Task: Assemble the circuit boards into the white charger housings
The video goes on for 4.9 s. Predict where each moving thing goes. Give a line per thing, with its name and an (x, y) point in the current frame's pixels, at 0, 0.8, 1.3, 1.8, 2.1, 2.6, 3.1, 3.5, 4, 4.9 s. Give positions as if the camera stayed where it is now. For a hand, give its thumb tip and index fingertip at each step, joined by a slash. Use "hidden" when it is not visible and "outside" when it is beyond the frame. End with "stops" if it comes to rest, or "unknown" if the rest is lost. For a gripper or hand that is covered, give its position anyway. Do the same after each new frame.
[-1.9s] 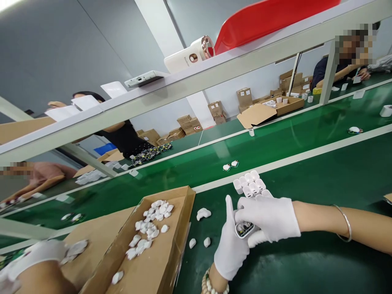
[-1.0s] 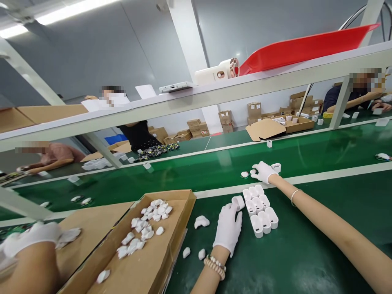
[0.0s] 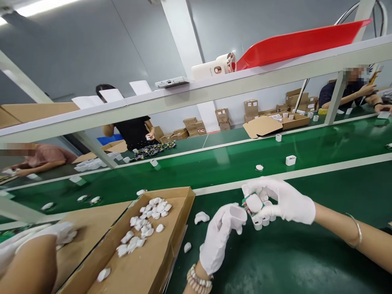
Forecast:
white charger housing: (238, 216) (243, 229) (245, 233) (246, 235) (246, 234) (241, 244) (241, 260) (239, 255) stops
circuit board with white putty: (252, 203) (249, 224) (248, 229) (248, 234) (247, 233) (245, 242) (246, 260) (243, 254) stops
circuit board with white putty: (259, 167) (259, 167) (259, 167) (259, 167) (293, 165) (285, 177) (279, 188) stops
left hand: (229, 214)/(237, 206) (234, 224)/(243, 217) (232, 224)/(243, 217) (257, 238)/(255, 225) (258, 236)/(256, 222) (252, 236)/(252, 229) (256, 250)/(255, 252) (255, 251)/(251, 253) (260, 254)/(259, 246) (260, 251)/(254, 256)
right hand: (257, 216)/(248, 191) (255, 234)/(255, 236) (256, 234)/(251, 236) unknown

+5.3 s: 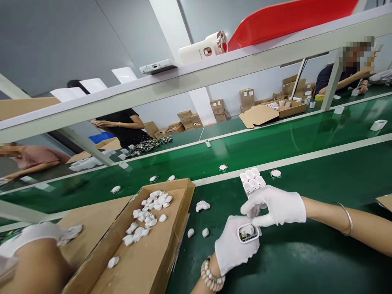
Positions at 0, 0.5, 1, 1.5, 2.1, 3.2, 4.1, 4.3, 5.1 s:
white charger housing: (248, 234) (253, 234) (252, 235) (239, 210) (254, 169) (369, 127) stops
white charger housing: (254, 203) (254, 203) (254, 203) (254, 203) (254, 203) (242, 204) (234, 214) (235, 217) (236, 220)
circuit board with white putty: (223, 167) (223, 167) (223, 167) (223, 167) (223, 167) hidden (232, 214) (232, 215) (230, 219)
right hand: (253, 226)/(241, 216) (243, 225)/(241, 219) (247, 227)/(246, 229) (238, 214)/(246, 203) (252, 165)/(252, 171) unknown

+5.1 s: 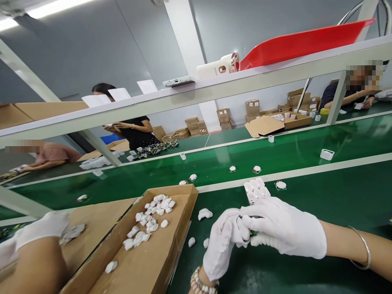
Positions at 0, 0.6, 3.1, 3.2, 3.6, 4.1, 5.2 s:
white charger housing: (241, 231) (244, 250) (254, 246) (255, 245) (259, 247) hidden (306, 156)
circuit board with white putty: (244, 228) (248, 249) (253, 250) (253, 249) (256, 252) hidden hidden
left hand: (229, 217)/(241, 215) (255, 231)/(255, 220) (262, 235)/(266, 236) (259, 243)/(264, 243) (265, 229)/(266, 248) (249, 222)/(245, 201) (244, 206)/(246, 213)
right hand: (249, 237)/(248, 239) (257, 288)/(237, 257) (245, 244)/(246, 241) (249, 248)/(246, 239) (250, 251)/(249, 240) unknown

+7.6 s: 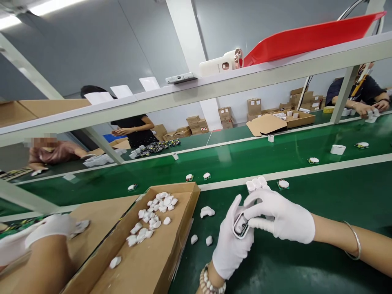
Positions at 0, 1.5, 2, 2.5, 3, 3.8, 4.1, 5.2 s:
white charger housing: (241, 225) (268, 176) (285, 166) (307, 154) stops
white charger housing: (268, 210) (268, 210) (264, 216) (249, 212) (246, 218) (246, 226) (248, 228) (253, 233)
circuit board with white putty: (206, 176) (206, 176) (206, 176) (243, 167) (257, 204) (255, 221) (256, 224) (253, 234)
left hand: (250, 221)/(239, 194) (250, 216)/(246, 196) (266, 225)/(268, 231) (253, 220)/(245, 202) (233, 213)/(247, 210) (238, 219)/(245, 212) (239, 219)/(247, 213) (266, 238)/(266, 222)
right hand: (248, 224)/(245, 223) (258, 183)/(257, 182) unknown

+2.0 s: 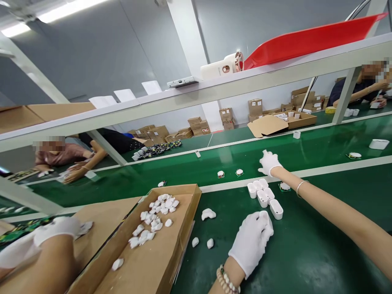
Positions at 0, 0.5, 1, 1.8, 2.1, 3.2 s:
white charger housing: (286, 170) (308, 159) stops
white charger housing: (265, 219) (251, 215) (247, 221) (247, 230) (249, 232) (254, 237)
circuit board with white putty: (239, 172) (244, 170) (261, 207) (257, 225) (258, 227) (257, 237)
left hand: (268, 228)/(270, 235) (255, 223)/(247, 205) (234, 216)/(248, 213) (239, 223)/(247, 215) (240, 223)/(248, 216) (268, 242)/(267, 225)

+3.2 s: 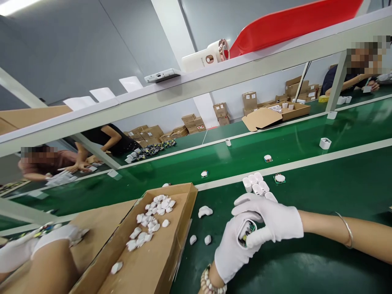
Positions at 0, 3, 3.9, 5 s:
white charger housing: (246, 233) (312, 147) stops
white charger housing: hidden (243, 203) (240, 208) (244, 237)
circuit board with white putty: (204, 174) hidden (249, 205) (245, 240)
left hand: (262, 235)/(261, 219) (247, 208)/(243, 204) (242, 212)/(239, 197) (250, 230)/(232, 200)

